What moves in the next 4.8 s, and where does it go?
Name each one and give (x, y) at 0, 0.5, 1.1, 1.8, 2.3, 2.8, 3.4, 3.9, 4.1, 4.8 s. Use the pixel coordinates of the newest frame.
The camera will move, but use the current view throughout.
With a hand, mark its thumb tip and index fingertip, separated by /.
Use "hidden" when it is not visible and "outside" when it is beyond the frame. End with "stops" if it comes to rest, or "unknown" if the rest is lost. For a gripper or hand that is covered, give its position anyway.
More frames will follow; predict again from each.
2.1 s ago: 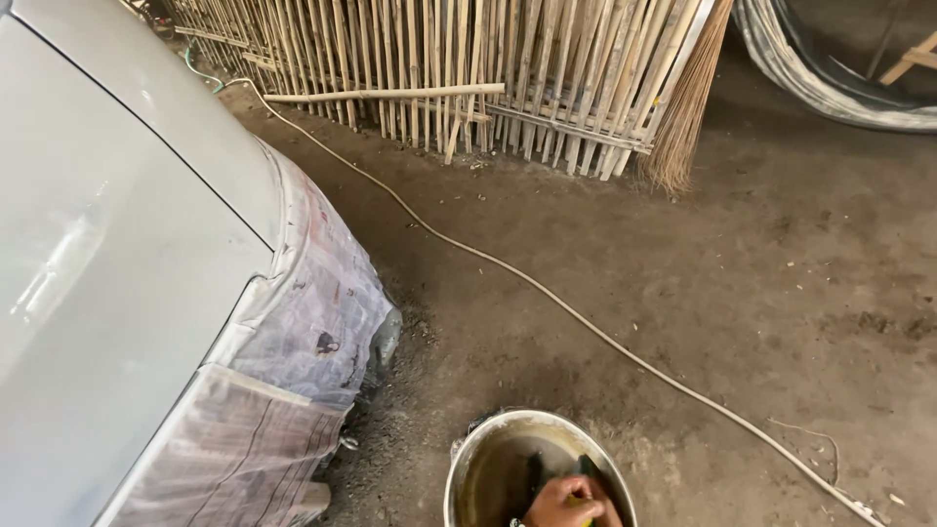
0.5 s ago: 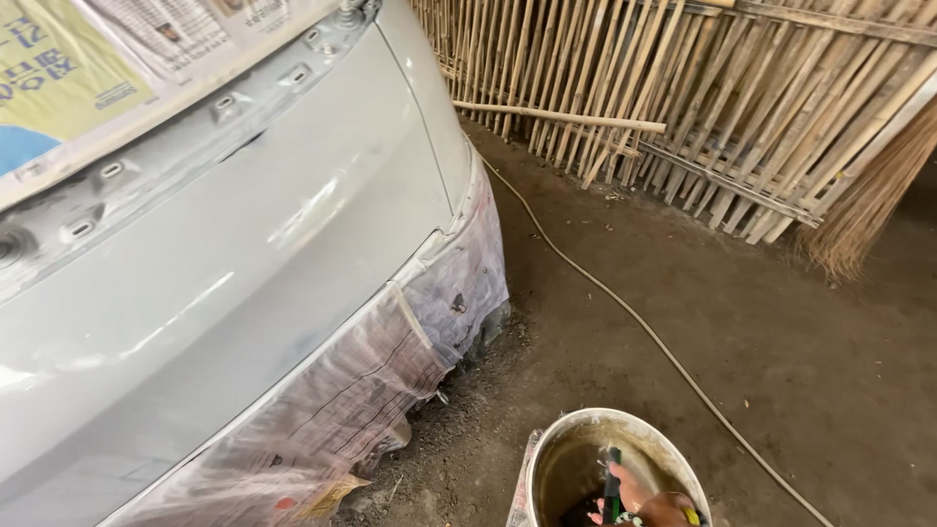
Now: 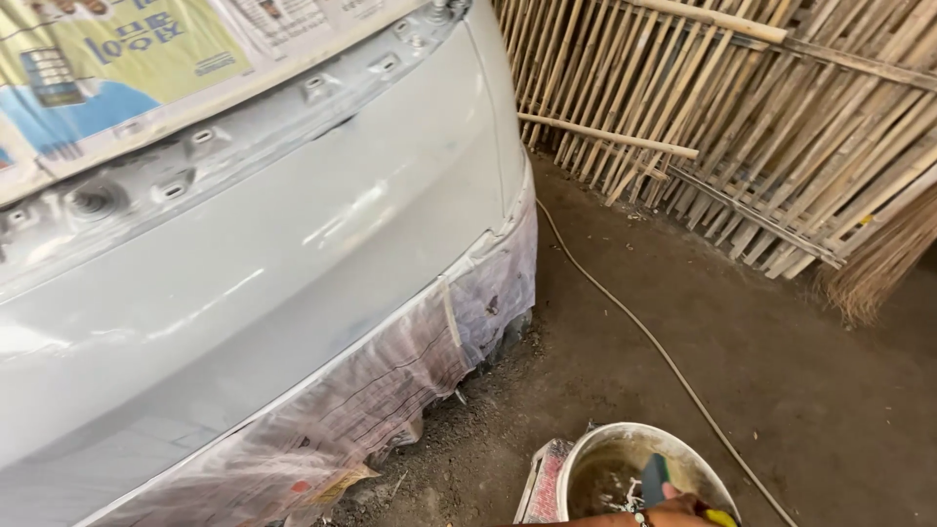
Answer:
green sanding block: hidden hidden (302, 353) (401, 266) (360, 214) (242, 227) (303, 201) (299, 237) (349, 210) (376, 187)
yellow and black cloth: hidden (562, 452) (62, 315) (392, 132) (240, 280) (160, 310) (165, 304) (200, 285) (245, 256) (338, 177)

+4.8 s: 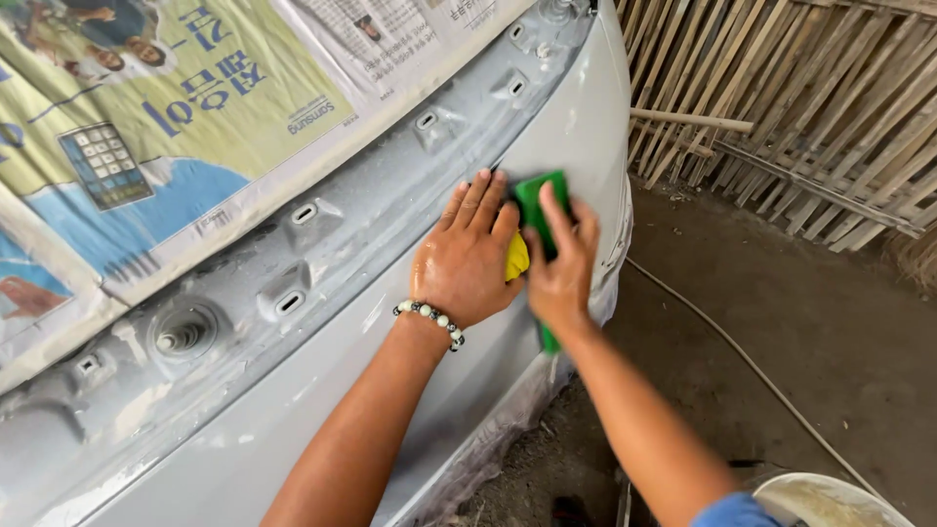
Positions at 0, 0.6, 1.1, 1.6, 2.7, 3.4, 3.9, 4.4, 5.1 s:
green sanding block: (545, 256) (570, 165) (576, 149) (611, 182) (466, 418) (428, 446) (422, 396) (406, 378) (274, 525)
yellow and black cloth: (512, 255) (534, 231) (537, 230) (532, 222) (373, 450) (362, 425) outside outside outside
left hand: (512, 260)/(509, 204) (535, 243)/(528, 189) (534, 246)/(532, 182) (537, 239)/(529, 170) (384, 470)/(388, 402) (376, 442)/(390, 384) outside/(223, 523) outside outside
right hand: (530, 228)/(544, 186) (556, 112)/(577, 71) (556, 118)/(576, 77) (596, 149)/(620, 116) (459, 386)/(496, 344) (432, 377)/(450, 338) (389, 366)/(399, 321) (354, 358)/(356, 316) outside/(245, 480)

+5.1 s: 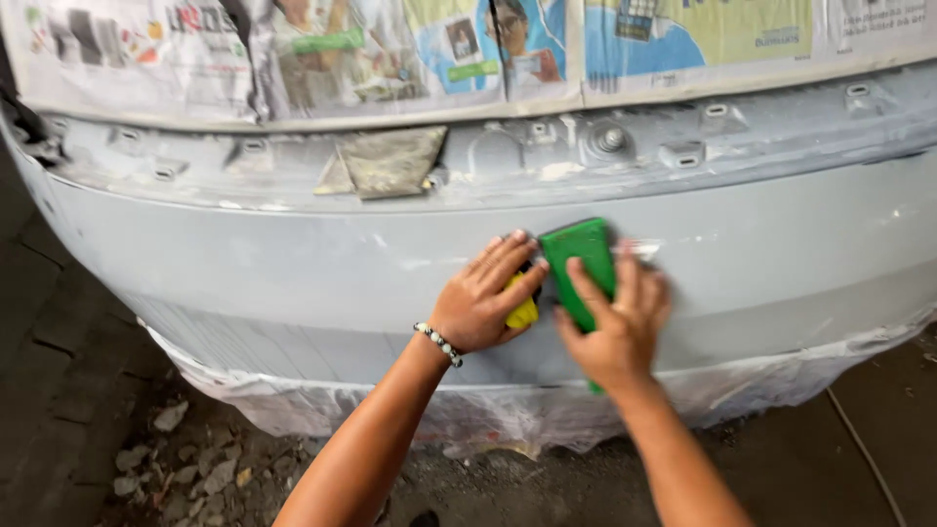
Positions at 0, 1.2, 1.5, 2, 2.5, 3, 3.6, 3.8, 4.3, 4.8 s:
green sanding block: (589, 293) (434, 267) (512, 278) (418, 287) (440, 298) (353, 256) (346, 268) (313, 262) (360, 269) (358, 292)
yellow and black cloth: (521, 300) (362, 286) (369, 288) (358, 287) (262, 276) (243, 260) (242, 258) (244, 254) (243, 259) (247, 268)
left hand: (527, 311)/(537, 259) (379, 293)/(367, 256) (383, 293)/(370, 252) (372, 299)/(360, 256) (283, 283)/(265, 250) (262, 261)/(237, 238) (263, 251)/(230, 225) (265, 251)/(233, 224) (261, 255)/(231, 225) (266, 259)/(238, 230)
right hand: (578, 297)/(601, 251) (446, 269)/(459, 223) (495, 268)/(525, 227) (426, 286)/(439, 247) (418, 281)/(436, 249) (335, 238)/(339, 204) (338, 257)/(334, 219) (320, 250)/(317, 217) (348, 258)/(344, 223) (359, 279)/(369, 251)

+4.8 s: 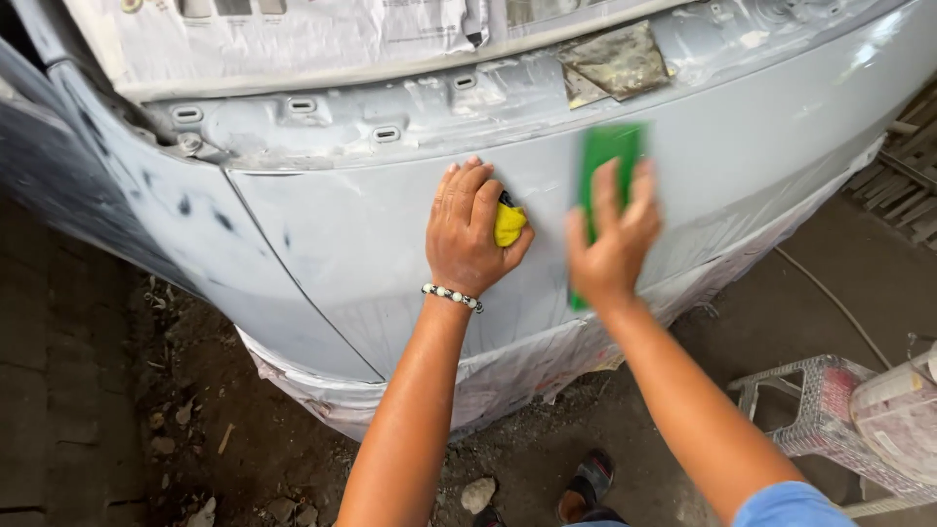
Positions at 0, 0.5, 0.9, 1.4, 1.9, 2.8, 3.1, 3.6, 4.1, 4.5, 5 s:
green sanding block: (603, 212) (581, 248) (619, 247) (666, 244) (635, 266) (678, 261) (726, 244) (631, 290) (630, 279) (675, 268) (687, 281)
yellow and black cloth: (507, 221) (513, 221) (517, 223) (519, 222) (523, 221) (751, 123) (723, 144) (672, 182) (617, 223) (643, 236) (682, 247)
left hand: (519, 206)/(498, 178) (528, 220)/(512, 179) (527, 219)/(515, 181) (528, 218)/(517, 183) (530, 215)/(521, 179) (751, 145)/(758, 131) (818, 125)/(828, 114) (700, 219)/(710, 195) (633, 233)/(637, 209) (654, 245)/(668, 218) (694, 251)/(711, 222)
right hand: (585, 205)/(625, 159) (551, 264)/(570, 224) (582, 257)/(605, 221) (632, 236)/(684, 209) (634, 253)/(681, 240) (680, 251)/(729, 235) (727, 231)/(775, 218) (632, 278)/(686, 258) (645, 266)/(693, 260) (686, 254)/(725, 253) (703, 263)/(733, 261)

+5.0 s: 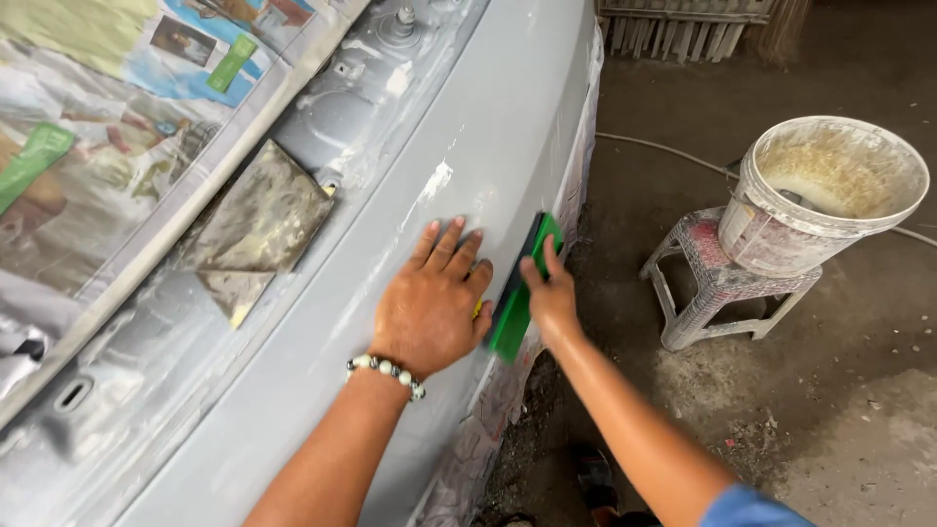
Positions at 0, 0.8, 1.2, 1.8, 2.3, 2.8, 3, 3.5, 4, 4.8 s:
green sanding block: (523, 287) (489, 335) (476, 348) (472, 361) (434, 435) (444, 437) (475, 399) (409, 477) (429, 444) (516, 263)
yellow and black cloth: (477, 306) (483, 293) (476, 297) (353, 463) (373, 469) (371, 461) (368, 457) (374, 455) (359, 474) hidden
left hand: (489, 304)/(485, 260) (492, 296)/(485, 255) (488, 299)/(482, 256) (378, 455)/(366, 409) (388, 453)/(369, 413) (387, 450)/(368, 410) (386, 447)/(369, 407) (390, 448)/(371, 409) (372, 471)/(352, 437) (403, 187)/(397, 178)
right hand: (522, 266)/(546, 238) (499, 309)/(533, 265) (482, 325)/(515, 277) (459, 353)/(504, 301) (433, 417)/(478, 362) (447, 412)/(484, 369) (475, 379)/(509, 343) (403, 468)/(448, 399) (405, 440)/(426, 371) (488, 252)/(507, 188)

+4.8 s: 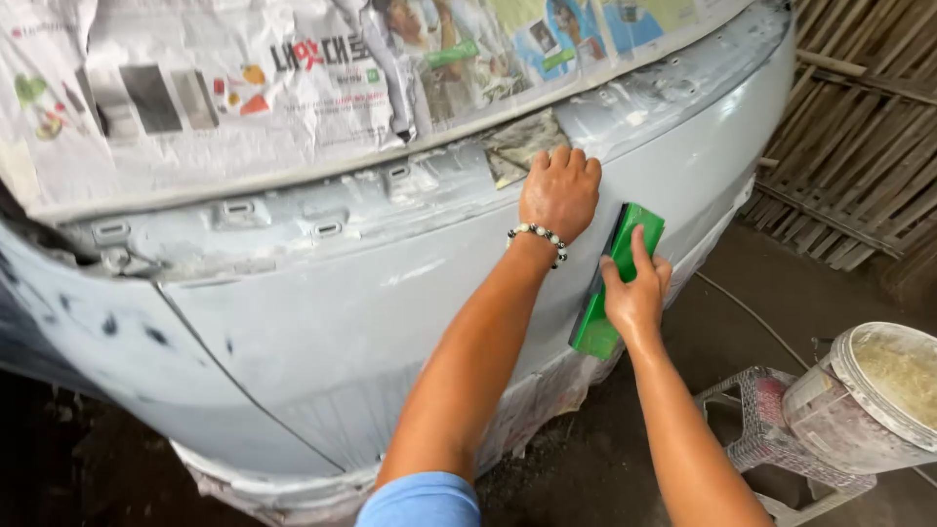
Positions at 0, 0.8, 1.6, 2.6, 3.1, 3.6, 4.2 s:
green sanding block: (615, 281) (344, 338) (305, 373) (451, 337) (437, 312) (473, 290) (457, 327)
yellow and black cloth: hidden (250, 362) (311, 466) (327, 342) (307, 340) (309, 334) (306, 341)
left hand: (586, 186)/(583, 180) (241, 342)/(206, 303) (320, 442)/(266, 416) (335, 326)/(312, 289) (329, 324)/(282, 282) stops
right hand: (600, 265)/(635, 229) (327, 349)/(314, 292) (297, 392)/(251, 354) (427, 344)/(431, 292) (407, 321)/(406, 266) (435, 300)/(450, 247) (443, 336)/(450, 284)

